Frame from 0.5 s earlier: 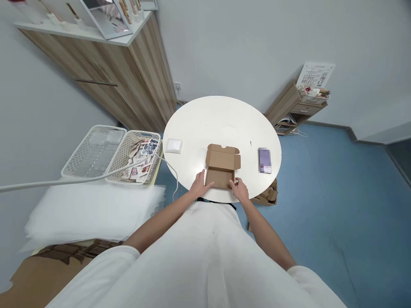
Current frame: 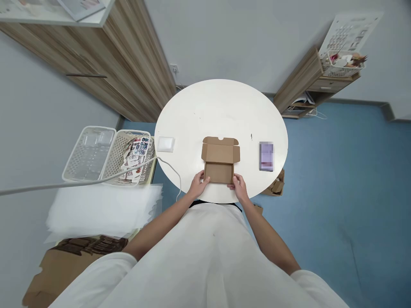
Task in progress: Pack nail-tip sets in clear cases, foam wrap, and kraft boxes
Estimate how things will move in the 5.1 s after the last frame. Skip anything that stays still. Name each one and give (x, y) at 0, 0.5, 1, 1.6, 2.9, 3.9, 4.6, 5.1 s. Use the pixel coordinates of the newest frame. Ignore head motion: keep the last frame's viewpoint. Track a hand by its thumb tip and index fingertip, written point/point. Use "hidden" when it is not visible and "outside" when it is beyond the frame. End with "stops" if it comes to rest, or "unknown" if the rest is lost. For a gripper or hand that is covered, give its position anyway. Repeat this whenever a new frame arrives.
brown kraft mailer box: (220, 163) (223, 151) stops
white foam-wrapped nail-tip case: (166, 144) (166, 144) (166, 144) (166, 144) (177, 158) (222, 160) stops
left hand: (209, 177)/(206, 170) (215, 169)/(208, 160) (213, 172)/(202, 162) (176, 162)/(162, 156) (172, 162)/(173, 156) (215, 165)/(217, 158) (217, 166)/(218, 159) (212, 158)/(211, 151)
right hand: (234, 177)/(233, 174) (235, 169)/(236, 163) (234, 173)/(239, 164) (185, 169)/(186, 162) (182, 161)/(185, 158) (230, 168)/(224, 162) (228, 169)/(223, 161) (235, 163)/(234, 156)

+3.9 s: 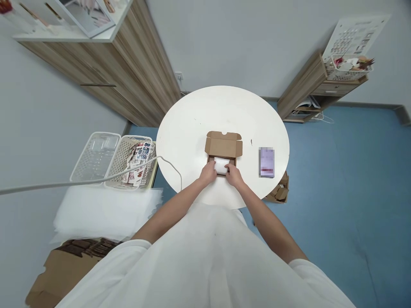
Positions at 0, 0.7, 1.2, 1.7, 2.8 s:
brown kraft mailer box: (223, 156) (223, 156) (224, 157) (223, 158) (218, 167)
left hand: (214, 171)/(217, 164) (216, 172)/(217, 165) (211, 164)/(210, 157) (204, 142)/(210, 150) (201, 157)/(207, 159)
right hand: (229, 174)/(224, 167) (227, 175)/(223, 167) (234, 169)/(234, 161) unknown

